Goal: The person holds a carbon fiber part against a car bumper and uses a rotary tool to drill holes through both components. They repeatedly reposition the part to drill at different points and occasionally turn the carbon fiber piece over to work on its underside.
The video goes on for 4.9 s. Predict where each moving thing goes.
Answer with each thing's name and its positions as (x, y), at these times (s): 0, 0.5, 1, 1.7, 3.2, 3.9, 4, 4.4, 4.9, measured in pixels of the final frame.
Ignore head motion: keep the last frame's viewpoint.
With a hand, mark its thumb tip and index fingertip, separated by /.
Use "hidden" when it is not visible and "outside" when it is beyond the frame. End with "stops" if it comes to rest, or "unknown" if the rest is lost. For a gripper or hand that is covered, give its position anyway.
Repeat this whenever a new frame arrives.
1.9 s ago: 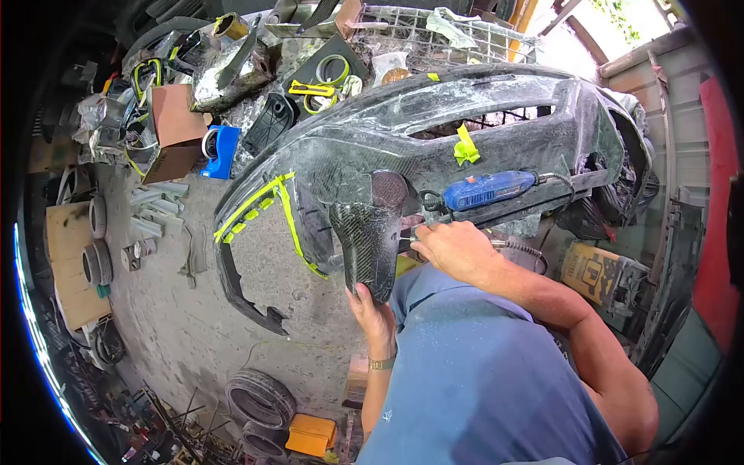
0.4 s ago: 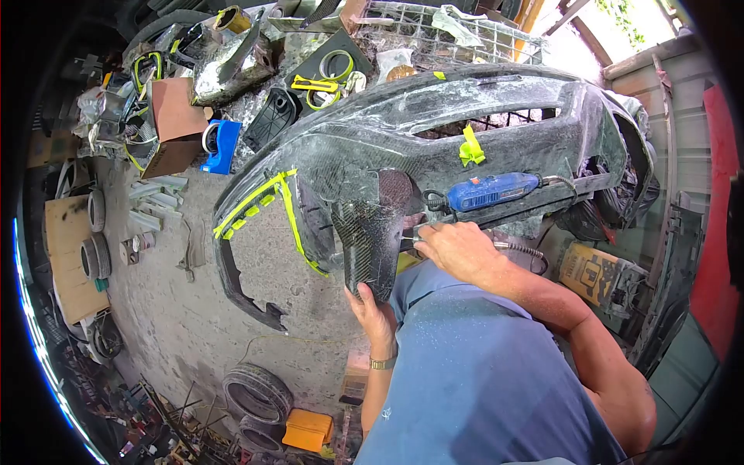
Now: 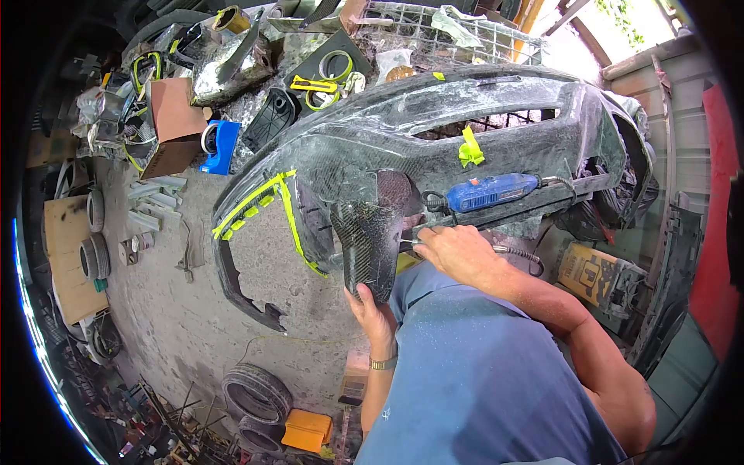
curved carbon fiber part: (372, 236) (371, 237) (371, 237) (368, 235) (370, 223) (372, 256) (356, 253) (368, 258) (379, 255)
rotary tool flex-shaft handpiece: (442, 243) (441, 244) (441, 243) (441, 241) (437, 204) (437, 194) (458, 186) (449, 243) (449, 245)
left hand: (358, 286)/(355, 270) (358, 287)/(353, 272) (357, 288)/(349, 274) (353, 287)/(345, 277) (360, 275)/(359, 256) (351, 289)/(328, 268) (328, 290)/(310, 285) (349, 291)/(332, 293) (372, 290)/(344, 269)
right hand: (418, 251)/(428, 241) (419, 249)/(430, 241) (418, 249)/(429, 241) (418, 249)/(428, 239) (396, 179)/(391, 175) (378, 217)/(370, 200) (417, 190)/(415, 152) (428, 259)/(425, 237) (427, 256)/(436, 241)

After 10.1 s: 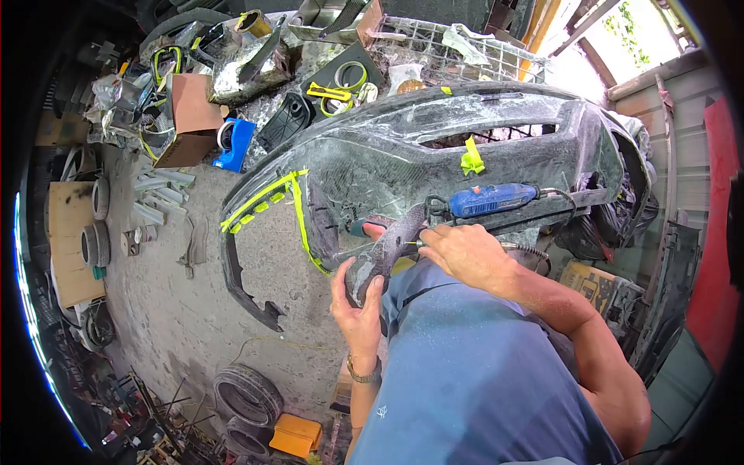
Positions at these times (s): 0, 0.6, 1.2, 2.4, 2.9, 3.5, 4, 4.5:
left hand: (380, 278)/(353, 259) (377, 288)/(353, 271) (380, 293)/(355, 276) (382, 294)/(356, 277) (381, 293)/(357, 277) (382, 293)/(357, 278) (383, 290)/(357, 272) (387, 288)/(359, 269)

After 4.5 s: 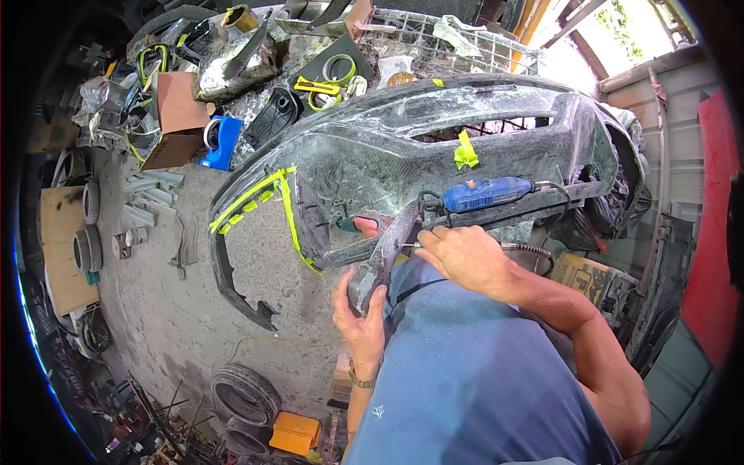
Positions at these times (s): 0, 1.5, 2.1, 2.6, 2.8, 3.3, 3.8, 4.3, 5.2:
curved carbon fiber part: (386, 253) (384, 253) (367, 242) (381, 252) (391, 252) (402, 252) stops
rotary tool flex-shaft handpiece: (445, 245) (443, 249) (428, 246) (428, 249) (443, 255) (456, 264) (454, 266) stops
left hand: (381, 288)/(352, 269) (377, 289)/(349, 270) (339, 289)/(319, 279) (371, 301)/(348, 292) (390, 305)/(367, 294) (413, 308)/(392, 292) stops
right hand: (422, 256)/(434, 246) (423, 258)/(431, 249) (418, 255)/(422, 248) (413, 260)/(408, 244) (428, 268)/(428, 255) (438, 274)/(447, 261) (432, 274)/(441, 265) stops

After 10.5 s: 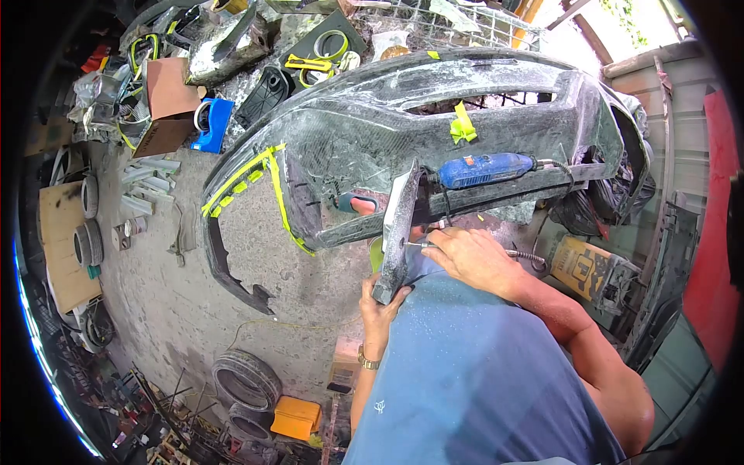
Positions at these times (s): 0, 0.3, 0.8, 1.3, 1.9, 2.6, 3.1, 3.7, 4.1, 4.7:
curved carbon fiber part: (398, 232) (398, 232) (397, 231) (397, 232) (398, 232) (352, 209) (384, 211) (346, 211) (354, 204) (366, 205)
rotary tool flex-shaft handpiece: (451, 248) (450, 248) (451, 250) (451, 245) (451, 246) (437, 186) (439, 159) (445, 190) (440, 228) (433, 221)
left hand: (409, 288)/(383, 274) (409, 288)/(385, 276) (411, 288)/(385, 275) (409, 288)/(384, 275) (409, 287)/(384, 274) (351, 299)/(356, 260) (353, 301)/(291, 243) (386, 241)/(374, 230) (389, 228)/(384, 236) (396, 231)/(392, 229)
right hand: (430, 255)/(440, 245) (431, 256)/(441, 248) (430, 256)/(442, 249) (431, 252)/(442, 243) (431, 253)/(442, 246) (402, 135)/(392, 137) (401, 125)/(397, 121) (426, 191)/(425, 170) (420, 239)/(429, 227) (412, 231)/(426, 222)

